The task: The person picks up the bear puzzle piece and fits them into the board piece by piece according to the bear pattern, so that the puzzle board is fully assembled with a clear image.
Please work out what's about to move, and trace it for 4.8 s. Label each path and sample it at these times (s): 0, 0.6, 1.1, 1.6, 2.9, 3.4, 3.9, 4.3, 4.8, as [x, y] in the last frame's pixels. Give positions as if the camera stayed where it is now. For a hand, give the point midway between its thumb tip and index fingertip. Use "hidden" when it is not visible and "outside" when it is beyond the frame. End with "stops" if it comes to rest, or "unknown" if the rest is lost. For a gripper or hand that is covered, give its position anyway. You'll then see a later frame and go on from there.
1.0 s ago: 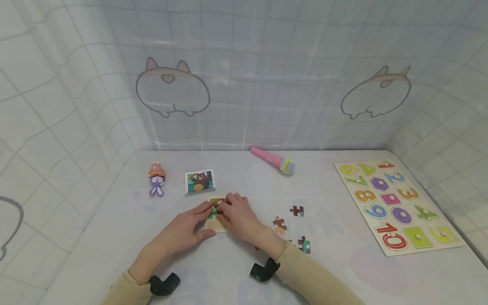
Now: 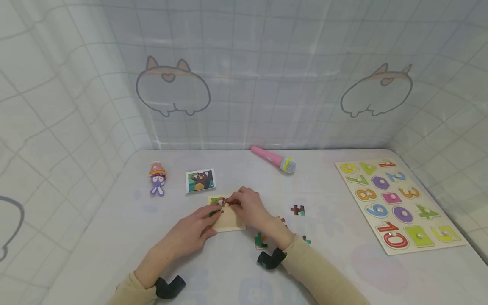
brown and orange puzzle piece: [282, 221] [282, 221] [282, 221] [282, 221] [280, 222] [280, 217] [279, 217] [279, 217] [272, 214]
right hand: [222, 206] [231, 207] [260, 207] [274, 222] [276, 227] [276, 220] [276, 219] [275, 220] [269, 218]

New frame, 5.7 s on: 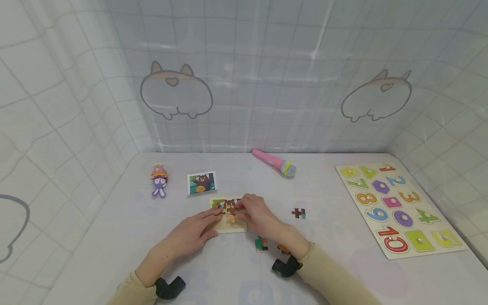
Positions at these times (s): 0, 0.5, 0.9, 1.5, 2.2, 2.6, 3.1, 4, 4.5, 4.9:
right hand: [228, 216] [224, 215] [224, 215] [222, 213] [221, 212] [222, 211] [224, 210] [228, 213] [264, 213] [284, 212]

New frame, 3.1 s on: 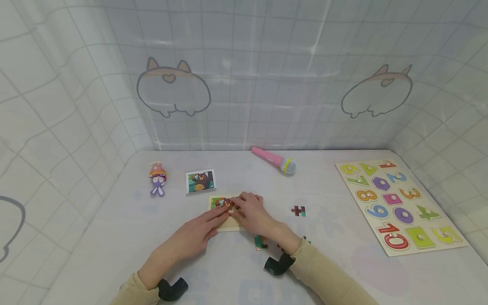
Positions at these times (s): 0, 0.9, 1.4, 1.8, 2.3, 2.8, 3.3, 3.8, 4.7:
right hand: [223, 209] [228, 211] [263, 212] [284, 210] [295, 211] stops

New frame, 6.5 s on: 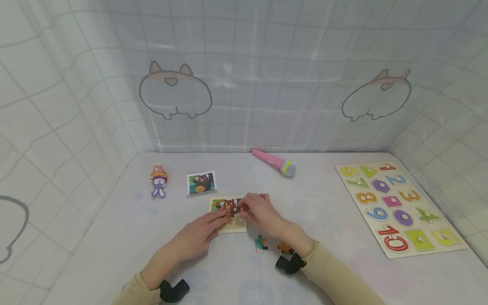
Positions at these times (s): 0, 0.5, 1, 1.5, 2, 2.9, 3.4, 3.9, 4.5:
right hand: [231, 214] [231, 216] [232, 216] [232, 215] [232, 215] [233, 215] [239, 218] [253, 234] [256, 249]

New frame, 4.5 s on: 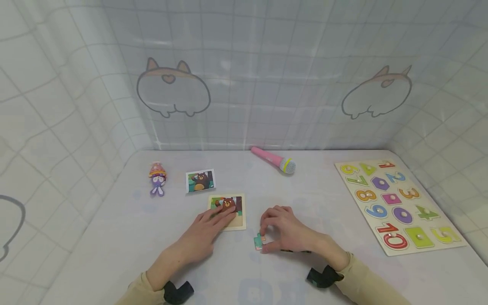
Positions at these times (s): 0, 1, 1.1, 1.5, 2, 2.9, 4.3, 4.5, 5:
teal corner puzzle piece: [259, 241] [258, 242] [258, 242] [250, 236] [221, 222] [214, 220] stops
left hand: [216, 226] [215, 222] [214, 222] [206, 224] [206, 222] [206, 225] [209, 229] stops
right hand: [256, 247] [255, 249] [255, 249] [248, 241] [217, 229] [209, 226] [226, 209] stops

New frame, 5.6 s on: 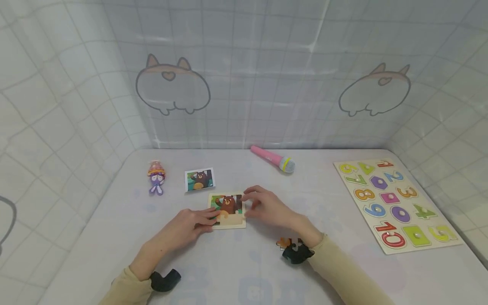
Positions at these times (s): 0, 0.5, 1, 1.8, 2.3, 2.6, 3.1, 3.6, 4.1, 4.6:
orange edge puzzle piece: [284, 243] [284, 243] [284, 243] [284, 240] [284, 239] [284, 239] [281, 236] [280, 234] [259, 220] [234, 217]
right hand: [237, 210] [265, 221] [277, 239] [279, 245] [279, 243] [279, 243] [277, 241] [276, 240] [256, 226] [230, 223]

